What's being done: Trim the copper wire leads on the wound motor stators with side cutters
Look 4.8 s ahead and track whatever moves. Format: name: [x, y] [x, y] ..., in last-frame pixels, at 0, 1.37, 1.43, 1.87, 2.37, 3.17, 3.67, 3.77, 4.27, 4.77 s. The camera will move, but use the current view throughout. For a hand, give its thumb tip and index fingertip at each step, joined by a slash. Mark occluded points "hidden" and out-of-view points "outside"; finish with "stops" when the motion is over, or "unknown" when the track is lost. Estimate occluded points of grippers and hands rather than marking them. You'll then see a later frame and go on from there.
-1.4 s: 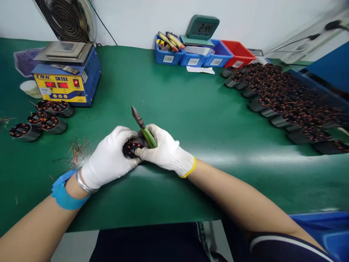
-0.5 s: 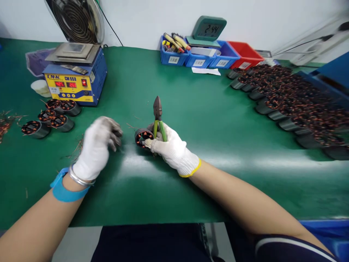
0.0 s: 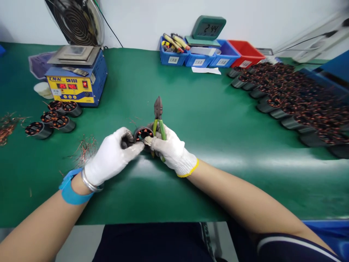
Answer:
green-handled side cutters: [159, 121] [159, 120] [158, 122] [154, 126] [151, 127] [158, 131] [150, 135] stops
copper-wound motor stator: [143, 137] [143, 137] [142, 138] [139, 144] [137, 144] [130, 155] stops
left hand: [140, 143]/[132, 144] [128, 142]/[119, 150] [131, 142]/[121, 150] [129, 138]/[119, 144] [99, 117]/[104, 125] [133, 147]/[133, 125] [133, 146]/[134, 122] [133, 147]/[135, 122] [130, 150]/[135, 122] [130, 151]/[136, 124]
right hand: [143, 138]/[148, 129] [141, 139]/[149, 130] [140, 141]/[148, 131] [137, 147]/[146, 136] [134, 147]/[143, 138] [167, 135]/[161, 127] [165, 136]/[154, 123] [162, 135]/[152, 124] [156, 135]/[152, 125] [151, 137]/[157, 131]

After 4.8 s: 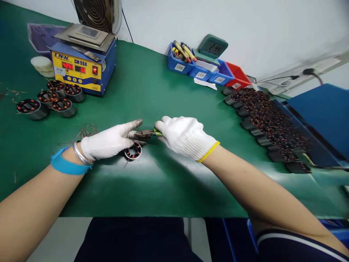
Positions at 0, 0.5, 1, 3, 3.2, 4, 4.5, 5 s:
green-handled side cutters: [153, 133] [151, 129] [149, 129] [237, 123] [189, 128] [193, 135] stops
copper-wound motor stator: [75, 93] [75, 93] [75, 93] [71, 93] [74, 94] [142, 145] [142, 143] [141, 147]
left hand: [137, 145]/[142, 120] [137, 145]/[139, 116] [137, 145]/[140, 115] [81, 104]/[62, 90] [82, 99]/[69, 90] [143, 148]/[137, 130] [148, 149]/[141, 143] [147, 160]/[138, 129]
right hand: [157, 135]/[162, 130] [158, 126]/[160, 120] [164, 122]/[160, 121] [230, 118]/[228, 120] [183, 127]/[190, 127] [146, 161]/[149, 141] [154, 142]/[152, 144] [153, 142]/[148, 130]

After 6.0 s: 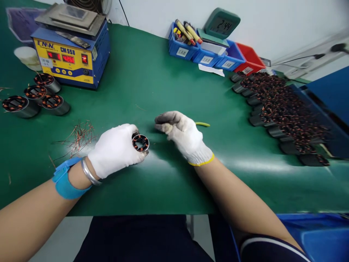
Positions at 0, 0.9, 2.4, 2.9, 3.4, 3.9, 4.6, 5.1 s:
right hand: [156, 128]/[159, 123] [156, 129]/[154, 129] [136, 160]/[144, 117] unknown

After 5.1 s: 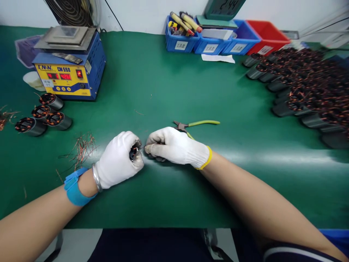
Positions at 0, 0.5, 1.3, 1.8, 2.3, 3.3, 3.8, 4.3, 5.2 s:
green-handled side cutters: [190, 127] [190, 127] [190, 127] [190, 127] [190, 127] [190, 127] [190, 127] [190, 127] [165, 145]
copper-wound motor stator: [135, 151] [136, 153] [129, 160] [128, 156] [127, 160] [123, 151] [128, 156] [120, 146] [118, 144]
left hand: [135, 151]/[138, 149] [135, 152]/[139, 153] [130, 151]/[133, 150] [119, 149]/[121, 159] unknown
right hand: [145, 150]/[150, 155] [145, 153]/[145, 148] [143, 156]/[144, 162] [144, 158]/[147, 164] [143, 159]/[146, 164] [137, 162]/[134, 134] unknown

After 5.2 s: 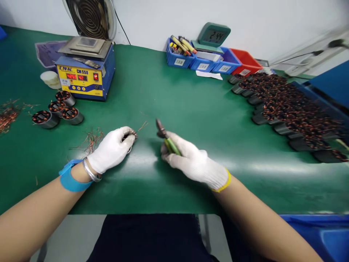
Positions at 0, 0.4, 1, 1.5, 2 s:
green-handled side cutters: [168, 142] [153, 151] stops
right hand: [170, 156]/[159, 137] [158, 170]/[145, 151] [159, 169]/[147, 152] [156, 170]/[150, 149] [153, 171]/[149, 149]

